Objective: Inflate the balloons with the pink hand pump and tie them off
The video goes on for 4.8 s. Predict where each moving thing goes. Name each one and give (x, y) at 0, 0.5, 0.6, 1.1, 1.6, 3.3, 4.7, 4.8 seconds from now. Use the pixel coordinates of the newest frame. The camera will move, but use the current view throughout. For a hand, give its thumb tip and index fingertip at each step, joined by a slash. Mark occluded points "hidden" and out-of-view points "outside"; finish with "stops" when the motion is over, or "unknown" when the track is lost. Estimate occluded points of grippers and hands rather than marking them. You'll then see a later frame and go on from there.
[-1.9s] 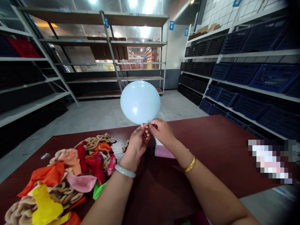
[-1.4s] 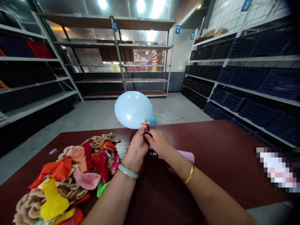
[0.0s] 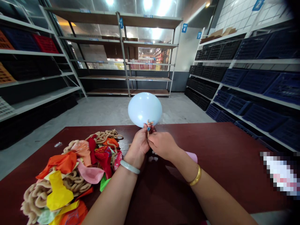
light blue inflated balloon: (145, 109) (146, 105) (149, 102) (151, 106) (150, 104) hidden hidden hidden
red balloon with white print: (118, 160) (118, 160) (118, 160) (118, 160) (118, 160) hidden (127, 141) (134, 138)
left hand: (149, 123)/(150, 124) (148, 122)/(149, 124) (149, 122)/(149, 124) (154, 123)/(155, 126) (153, 123)/(157, 127) unknown
right hand: (149, 140)/(149, 140) (152, 135)/(152, 139) (152, 134)/(153, 138) (157, 125)/(156, 129) (158, 125)/(156, 128) (162, 125)/(160, 128) (130, 135)/(132, 134) (136, 132)/(138, 131)

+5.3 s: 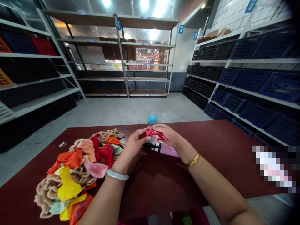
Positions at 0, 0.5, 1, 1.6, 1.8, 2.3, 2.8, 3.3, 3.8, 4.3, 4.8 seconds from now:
red balloon with white print: (156, 134) (155, 128) (129, 129) (128, 128) (130, 128) (132, 126) (129, 127) (130, 121) (135, 123) (140, 124) (150, 115)
pink hand pump: (167, 149) (167, 149) (166, 149) (163, 147) (163, 148) (162, 147) (162, 148) (159, 148) (159, 148) (167, 156) (161, 152)
left hand: (150, 137)/(151, 127) (151, 135)/(150, 137) (127, 127)/(129, 125) (126, 125)/(128, 125) (128, 125)/(131, 125) (130, 125)/(134, 125) (133, 124)/(136, 124) (133, 124)/(136, 126) (134, 117)/(134, 115) (140, 117)/(139, 114) (138, 112)/(144, 118)
right hand: (152, 128)/(151, 130) (160, 122)/(156, 121) (162, 159)/(161, 146) (157, 152)/(159, 146) (157, 152)/(160, 146) (155, 151)/(158, 146) (154, 151)/(156, 145) (152, 149)/(152, 142) (153, 149)/(153, 139) (160, 144)/(155, 148) (155, 146)/(154, 142)

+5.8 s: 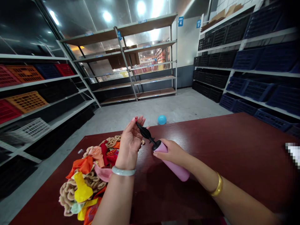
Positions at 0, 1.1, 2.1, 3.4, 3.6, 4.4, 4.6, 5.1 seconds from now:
red balloon with white print: (136, 119) (136, 127) (133, 128) (118, 131) (111, 134) (120, 134) (107, 135) (121, 135)
pink hand pump: (166, 156) (168, 154) (169, 155) (155, 138) (160, 134) (158, 135) (165, 132) (170, 130)
left hand: (136, 119)/(137, 119) (136, 127)/(138, 128) (138, 129)/(138, 126) (121, 129)/(123, 128) (118, 129)/(118, 128) (129, 129)/(130, 129) (119, 128)/(121, 128) (133, 129)/(134, 128)
right hand: (155, 153)/(156, 147) (158, 154)/(160, 150) (158, 153)/(159, 151) (166, 143)/(162, 134) (172, 136)/(169, 129) (170, 134)/(167, 131) (178, 130)/(175, 128) (183, 124)/(184, 126)

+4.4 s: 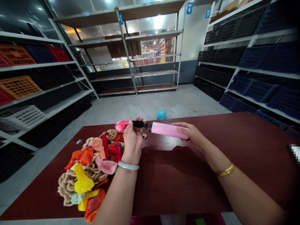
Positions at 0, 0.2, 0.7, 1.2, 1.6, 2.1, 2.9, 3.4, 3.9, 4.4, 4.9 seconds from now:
red balloon with white print: (122, 126) (108, 126) (123, 127) (118, 123) (122, 122) (109, 121) (113, 119) (110, 123) (112, 121) (104, 122) (106, 124)
pink hand pump: (163, 129) (171, 126) (176, 125) (177, 124) (171, 126) (173, 125) (161, 127) (179, 124) (158, 130) (175, 126) (167, 128)
left hand: (131, 121)/(133, 121) (121, 120)/(123, 120) (137, 121)/(138, 121) (140, 120)/(141, 120) (142, 121)/(143, 122) (129, 119)/(130, 121) (133, 117)/(134, 119) (129, 118)/(130, 120) (129, 120)/(130, 120) (125, 118)/(126, 120) (127, 120)/(128, 121)
right hand: (176, 128)/(172, 125) (184, 125)/(180, 123) (191, 119)/(191, 121) (192, 119)/(189, 120) (185, 122)/(184, 123) (188, 120)/(185, 121) (177, 125)/(174, 126) (194, 118)/(191, 120) (173, 132)/(171, 127) (189, 121)/(189, 123) (182, 125)/(182, 125)

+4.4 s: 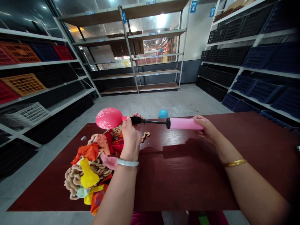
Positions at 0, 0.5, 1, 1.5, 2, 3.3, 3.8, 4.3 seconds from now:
red balloon with white print: (109, 119) (111, 121) (105, 116) (100, 118) (117, 116) (98, 118) (114, 117) (87, 121)
pink hand pump: (179, 124) (171, 126) (167, 128) (171, 127) (166, 129) (173, 128) (167, 130) (177, 128)
left hand: (130, 116)/(130, 118) (131, 117)/(133, 119) (128, 115)/(129, 117) (122, 115)/(124, 118) (135, 117)/(136, 118) (125, 117)/(125, 118) (138, 117)/(139, 120) (119, 115)/(119, 117)
right hand: (193, 120)/(193, 122) (186, 123)/(186, 124) (182, 129)/(180, 126) (185, 131)/(179, 122) (180, 131)/(174, 125) (188, 129)/(180, 125) (182, 131)/(174, 128) (191, 129)/(182, 124)

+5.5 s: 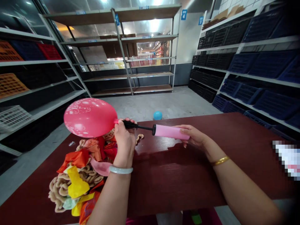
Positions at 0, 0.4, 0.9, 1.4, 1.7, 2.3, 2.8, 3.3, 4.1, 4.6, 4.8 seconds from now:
red balloon with white print: (91, 117) (88, 118) (83, 121) (75, 119) (73, 121) (85, 118) (92, 119) (85, 115) (101, 117) (70, 121) (101, 117)
pink hand pump: (165, 131) (162, 133) (162, 133) (165, 132) (171, 131) (167, 133) (168, 133) (168, 134) (160, 135) (172, 134) (165, 135)
left hand: (122, 118)/(123, 121) (122, 119)/(122, 121) (120, 118)/(120, 121) (119, 119)/(118, 120) (115, 118)/(115, 120) (122, 120)/(122, 122) (125, 119)/(125, 122) (121, 119)/(121, 121) (132, 121)/(132, 123) (118, 118)/(118, 121) (132, 120)/(131, 123)
right hand: (179, 131)/(171, 128) (176, 135)/(167, 129) (176, 134)/(168, 129) (179, 134)/(169, 129) (184, 131)/(176, 128) (181, 133)/(171, 129) (181, 133)/(172, 127) (181, 134)/(172, 128) (175, 136)/(166, 129) (185, 133)/(175, 129) (179, 135)/(169, 129)

